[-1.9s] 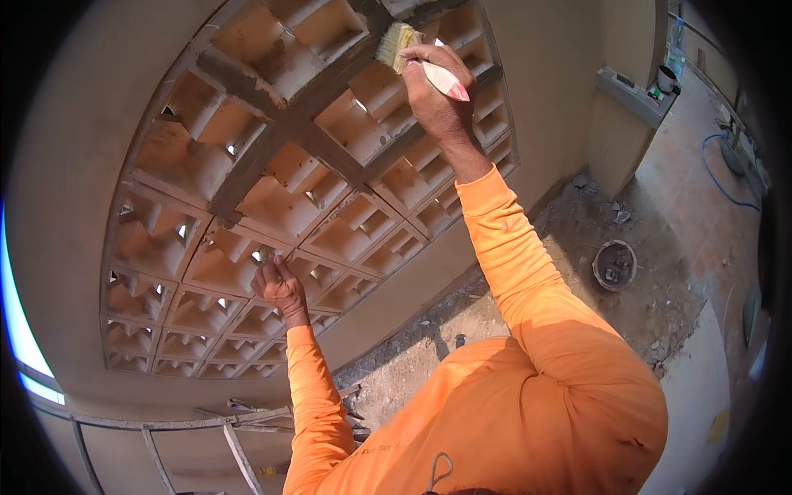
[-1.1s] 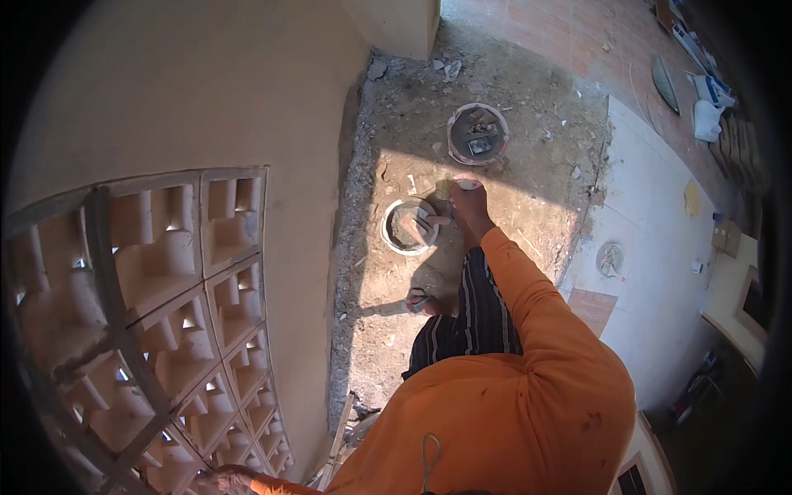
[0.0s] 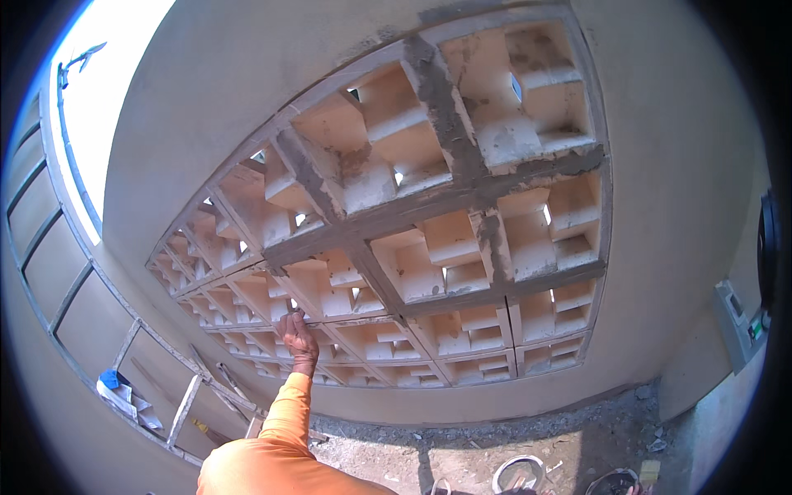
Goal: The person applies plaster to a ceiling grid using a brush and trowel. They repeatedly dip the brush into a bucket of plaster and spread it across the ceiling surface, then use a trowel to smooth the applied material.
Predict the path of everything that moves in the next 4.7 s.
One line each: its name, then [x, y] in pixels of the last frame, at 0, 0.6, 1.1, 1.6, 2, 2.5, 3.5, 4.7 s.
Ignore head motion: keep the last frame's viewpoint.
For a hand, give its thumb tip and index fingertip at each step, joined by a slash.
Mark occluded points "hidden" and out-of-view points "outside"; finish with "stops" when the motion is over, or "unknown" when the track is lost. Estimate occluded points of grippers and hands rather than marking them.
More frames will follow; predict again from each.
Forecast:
paintbrush with white, pink-tipped handle: [647, 479] [316, 184] [314, 218] [331, 253] [269, 129] [454, 91] [473, 141] [480, 287]
left hand: [296, 317]/[301, 313] [316, 319]/[317, 313] [319, 318]/[318, 311] [322, 318]/[320, 312] [319, 317]/[318, 312] [315, 316]/[316, 311] stops
right hand: [630, 476]/[634, 469] [318, 198]/[312, 173] [306, 217]/[319, 219] [325, 256]/[330, 239] [266, 147]/[268, 138] [442, 89]/[446, 71] [462, 136]/[477, 146] [469, 285]/[475, 268]

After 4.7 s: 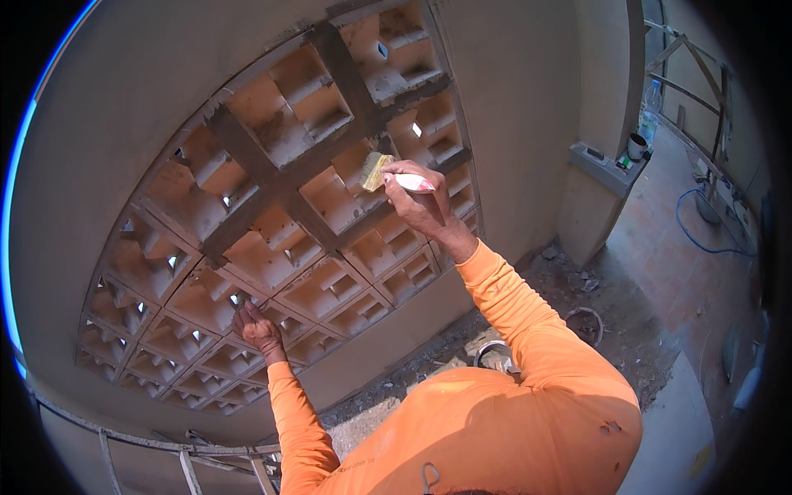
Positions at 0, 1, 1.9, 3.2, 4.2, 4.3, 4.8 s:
paintbrush with white, pink-tipped handle: [396, 178] [451, 108] [469, 116] [392, 147] [461, 101] [415, 121] [425, 175]
right hand: [389, 179]/[387, 168] [446, 116]/[445, 103] [463, 114]/[461, 103] [402, 145]/[398, 135] [446, 108]/[444, 97] [412, 126]/[409, 116] [421, 177]/[423, 166]

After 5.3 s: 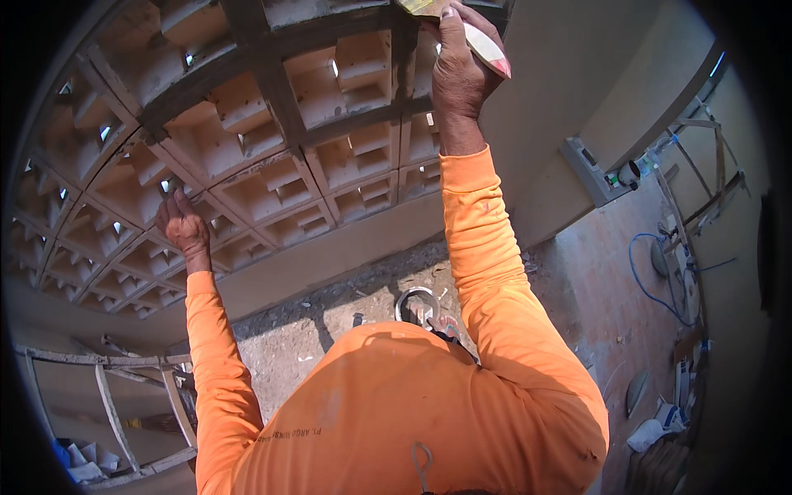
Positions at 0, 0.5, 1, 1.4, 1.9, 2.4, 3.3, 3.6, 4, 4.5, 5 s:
paintbrush with white, pink-tipped handle: [453, 25] [442, 45] [416, 140] [468, 121] [451, 135] [455, 87] [391, 158] [393, 150] [420, 132] [458, 134] [494, 170]
right hand: [444, 23]/[446, 15] [439, 60]/[436, 41] [418, 147]/[417, 137] [465, 127]/[467, 117] [454, 136]/[454, 128] [450, 89]/[458, 75] [390, 166]/[391, 149] [393, 151]/[396, 135] [429, 136]/[426, 122] [456, 135]/[453, 126] [495, 171]/[499, 167]

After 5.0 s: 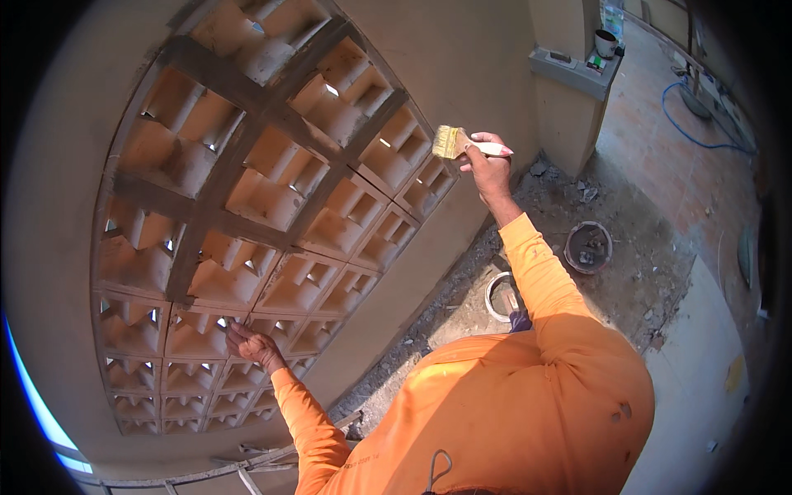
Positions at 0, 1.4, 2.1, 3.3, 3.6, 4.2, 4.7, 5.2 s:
paintbrush with white, pink-tipped handle: [469, 146] [608, 252] [428, 85] [291, 137] [279, 122] [187, 43] [334, 164] [256, 83]
left hand: [236, 325]/[229, 321] [218, 332]/[211, 327] [237, 325]/[235, 319] stops
right hand: [470, 146]/[472, 139] [607, 252]/[606, 252] [430, 88]/[426, 70] [297, 147]/[280, 136] [287, 132]/[269, 122] [196, 40]/[187, 46] [345, 172]/[331, 171] [267, 91]/[245, 98]

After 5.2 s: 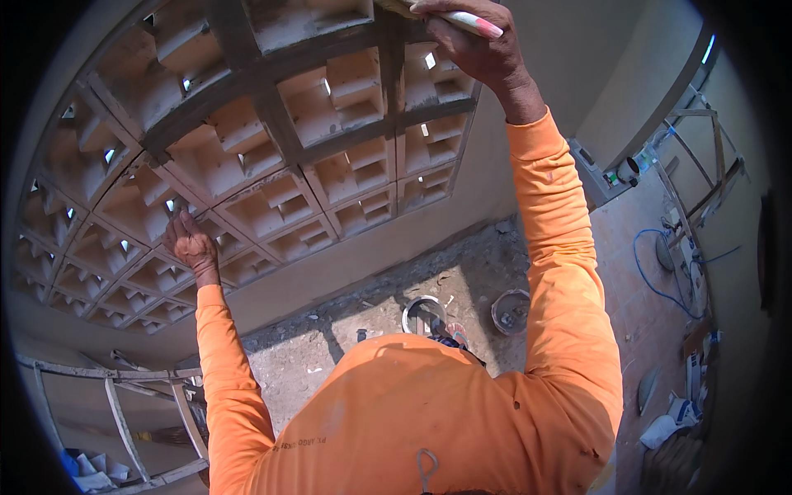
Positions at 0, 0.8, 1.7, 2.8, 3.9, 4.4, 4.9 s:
paintbrush with white, pink-tipped handle: [431, 11] [422, 47] [408, 117] [408, 152] [388, 132] [437, 142] [451, 145]
right hand: [428, 23]/[414, 13] [428, 63]/[417, 51] [411, 130]/[402, 120] [393, 160]/[393, 143] [389, 119]/[381, 118] [435, 143]/[431, 133] [452, 147]/[451, 137]

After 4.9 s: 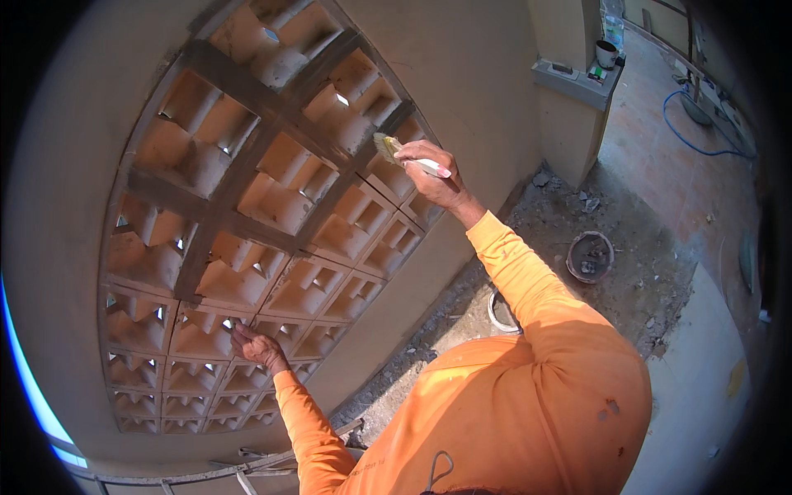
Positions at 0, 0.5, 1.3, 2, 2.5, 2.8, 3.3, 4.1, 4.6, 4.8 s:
paintbrush with white, pink-tipped handle: [410, 157] [421, 130] [424, 105] [376, 39] [240, 231] [197, 325] [205, 311] [527, 249] [593, 290] [585, 286]
left hand: [240, 324]/[237, 323] [239, 325]/[237, 324] [238, 325]/[236, 324] [242, 324]/[241, 321] [249, 321]/[245, 319] [300, 367]/[288, 368] [470, 437]/[465, 437] [448, 435]/[454, 440] [432, 433]/[438, 437] [428, 430]/[432, 434]
right hand: [412, 158]/[403, 151] [423, 140]/[417, 128] [426, 113]/[419, 106] [371, 44]/[362, 31] [236, 247]/[218, 240] [205, 324]/[188, 325] [211, 312]/[197, 314] [521, 255]/[525, 251] [584, 290]/[585, 293] [580, 284]/[580, 287]

